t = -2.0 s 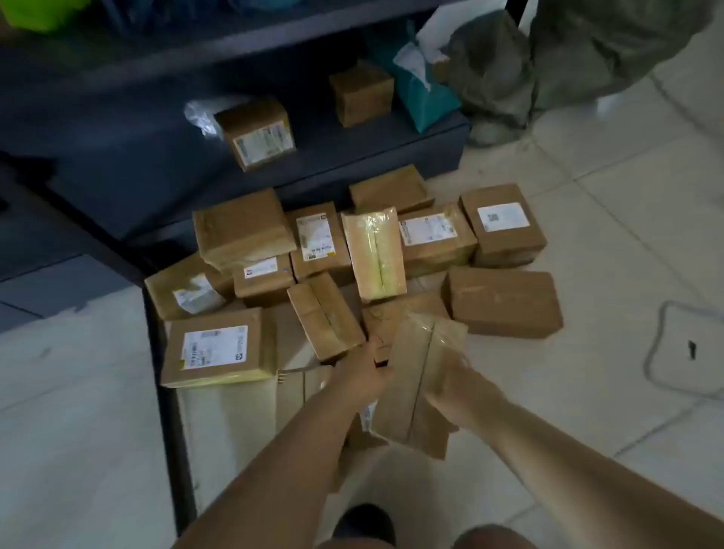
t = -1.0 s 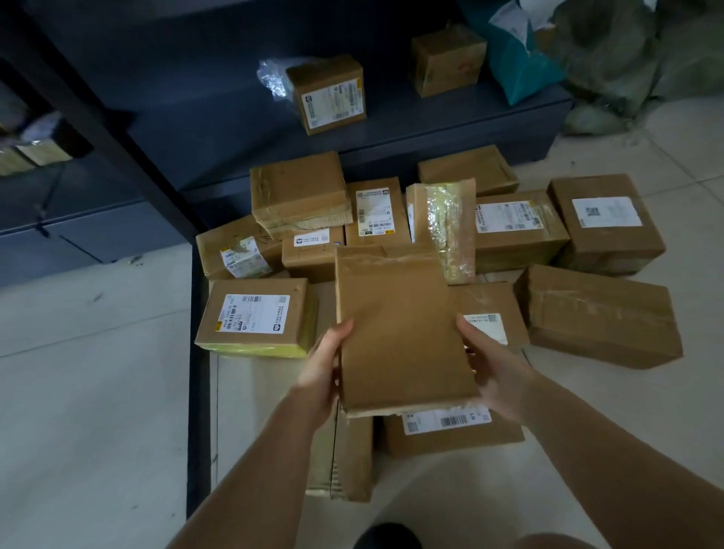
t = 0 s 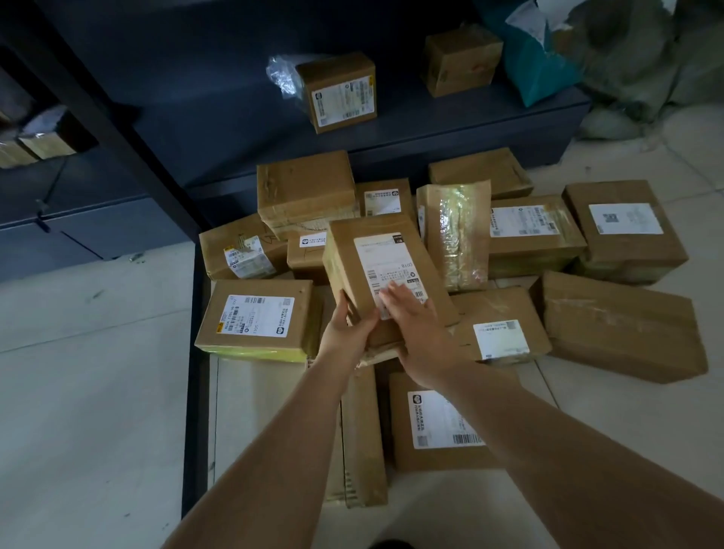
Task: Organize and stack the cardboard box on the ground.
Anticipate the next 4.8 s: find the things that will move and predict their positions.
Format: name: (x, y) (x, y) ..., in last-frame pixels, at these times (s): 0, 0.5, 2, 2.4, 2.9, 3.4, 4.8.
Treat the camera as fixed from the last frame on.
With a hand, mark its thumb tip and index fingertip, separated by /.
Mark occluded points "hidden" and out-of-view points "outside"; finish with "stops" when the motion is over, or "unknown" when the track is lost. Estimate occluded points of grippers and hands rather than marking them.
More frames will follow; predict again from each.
cardboard box with large label and torn hole: (387, 283) (394, 265) stops
flat cardboard box with shipping label: (450, 419) (450, 419) (509, 460) (496, 452) (466, 438) (446, 440) (496, 469)
cardboard box with handwriting and small label: (496, 326) (496, 326) (496, 326) (496, 326) (484, 330) (493, 345) (507, 394)
left hand: (384, 302)/(362, 283) (361, 270)/(353, 262) (453, 419)/(438, 407) (483, 472)/(483, 402) (448, 463)/(460, 392) (429, 460)/(440, 387) (444, 366)/(442, 386)
right hand: (396, 336)/(380, 280) (432, 299)/(429, 268) (490, 400)/(510, 360) (509, 350)/(466, 305) (477, 363)/(455, 295) (488, 375)/(478, 298) (542, 348)/(496, 368)

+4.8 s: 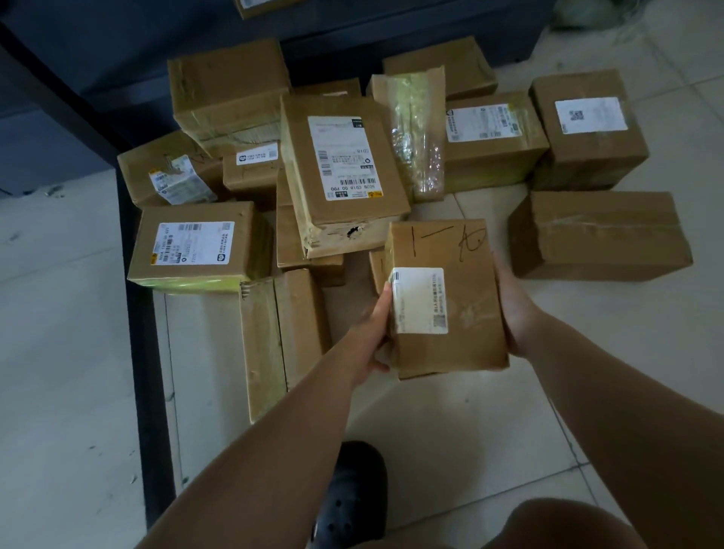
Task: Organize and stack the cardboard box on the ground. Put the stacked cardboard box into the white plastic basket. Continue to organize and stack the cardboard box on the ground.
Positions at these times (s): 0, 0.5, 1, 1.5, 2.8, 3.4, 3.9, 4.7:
cardboard box with large label and torn hole: (343, 172) (343, 172) (343, 172) (343, 172) (343, 172) (343, 172) (343, 172) (324, 185)
cardboard box with shiny yellow tape: (412, 134) (412, 134) (412, 134) (412, 134) (412, 134) (412, 134) (412, 134) (415, 184)

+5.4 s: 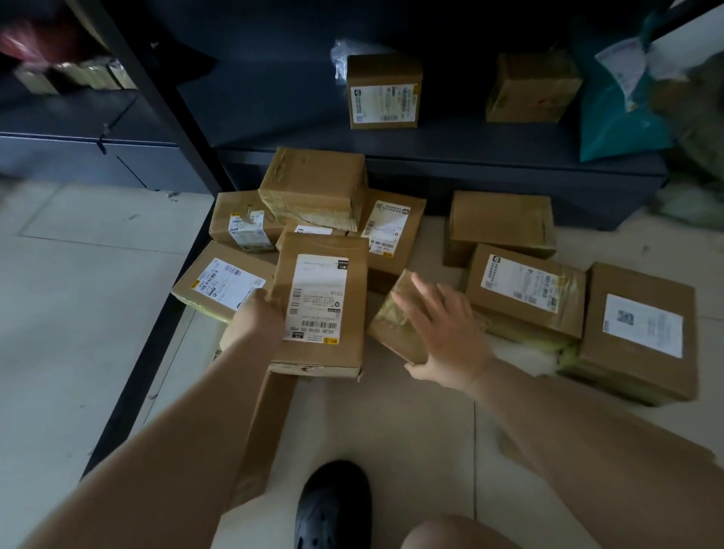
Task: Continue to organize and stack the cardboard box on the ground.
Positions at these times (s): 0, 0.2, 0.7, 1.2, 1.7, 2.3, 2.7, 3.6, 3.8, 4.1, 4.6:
cardboard box with large label and torn hole: (319, 303) (328, 319) (308, 307) (286, 308) (277, 285) stops
cardboard box with shiny yellow tape: (421, 323) (417, 351) (448, 329) (404, 340) (409, 340) (416, 337) (408, 341) (386, 325) stops
cardboard box with label and yellow-taped end: (526, 294) (526, 294) (526, 294) (526, 294) (526, 294) (527, 295) (500, 304) (472, 313) (474, 311) (467, 264) (392, 307)
left hand: (273, 296)/(266, 295) (332, 305)/(324, 260) (355, 324)/(332, 267) (334, 317)/(301, 271) (310, 285)/(293, 241) (441, 376)/(426, 328) (393, 384)/(423, 332) (473, 344)/(447, 335) (461, 353)/(453, 333) (438, 307)/(440, 275) (325, 350)/(337, 351)
right hand: (409, 382)/(397, 295) (420, 413)/(367, 351) (441, 323)/(514, 307) (400, 361)/(447, 374) (413, 381)/(427, 324) (490, 331)/(486, 275) (465, 330)/(472, 275) (474, 336)/(505, 329) (482, 328)/(506, 318) (475, 279)/(492, 271) (453, 318)/(440, 326)

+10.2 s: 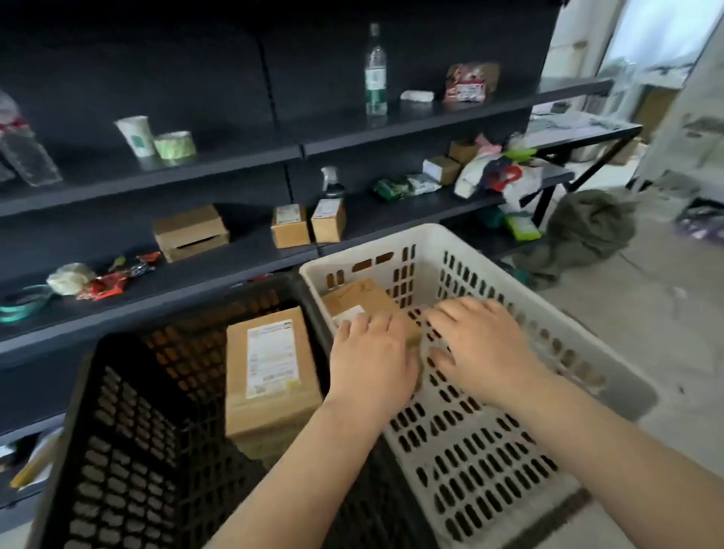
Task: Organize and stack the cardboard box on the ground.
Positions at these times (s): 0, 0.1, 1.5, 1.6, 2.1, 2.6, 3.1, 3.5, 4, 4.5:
cardboard box with QR code label: hidden (568, 326) (568, 326) (568, 326) (568, 326) (568, 326) (565, 327) (548, 329) (537, 330) (533, 337)
left hand: (413, 343)/(405, 315) (514, 347)/(499, 317) (703, 267)/(684, 262) (704, 263)/(685, 261) (625, 267)/(613, 269) (577, 315)/(567, 315) (565, 338)/(551, 333) (553, 340)/(541, 335) (534, 334)/(527, 339) (523, 348)/(510, 346)
right hand: (425, 346)/(419, 316) (522, 348)/(511, 315) outside outside (663, 259)/(654, 255) (593, 310)/(590, 308) (569, 337)/(578, 325) (555, 342)/(565, 327) (546, 339)/(536, 338) (534, 354)/(523, 346)

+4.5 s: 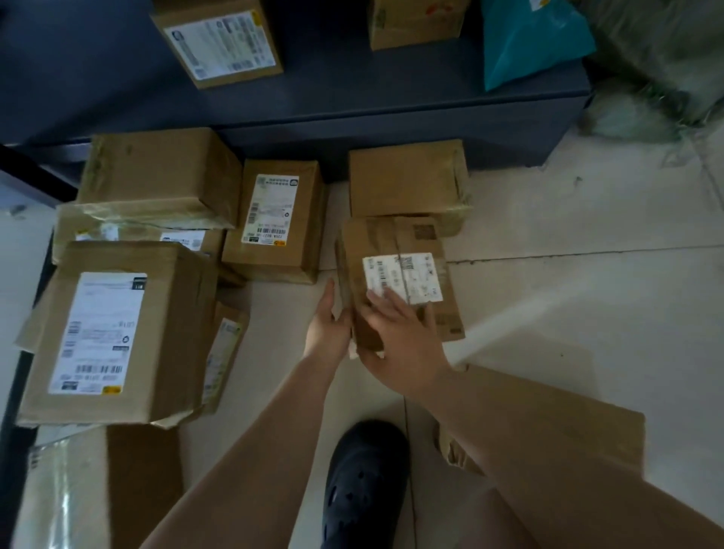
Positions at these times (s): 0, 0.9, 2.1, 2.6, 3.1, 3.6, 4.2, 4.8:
cardboard box with QR code label: (400, 283) (399, 294) (399, 294) (357, 286) (348, 284) (342, 317) (363, 361) (363, 361)
long cardboard box: (543, 424) (541, 447) (514, 285) (492, 320) (496, 329) (509, 310) stops
small cardboard box with shipping label: (275, 220) (275, 220) (275, 220) (275, 220) (275, 220) (275, 220) (281, 223) (281, 199)
left hand: (353, 299)/(334, 274) (489, 462)/(527, 394) (497, 350)/(489, 298) (453, 358)/(434, 304) (437, 327)/(429, 288) (388, 302)/(384, 259) (264, 262)/(243, 264) (273, 215)/(229, 217)
right hand: (354, 339)/(354, 295) (526, 351)/(516, 307) (531, 339)/(547, 315) (453, 346)/(434, 317) (469, 349)/(470, 304) (367, 231)/(363, 190) (300, 240)/(325, 234) (302, 204)/(329, 177)

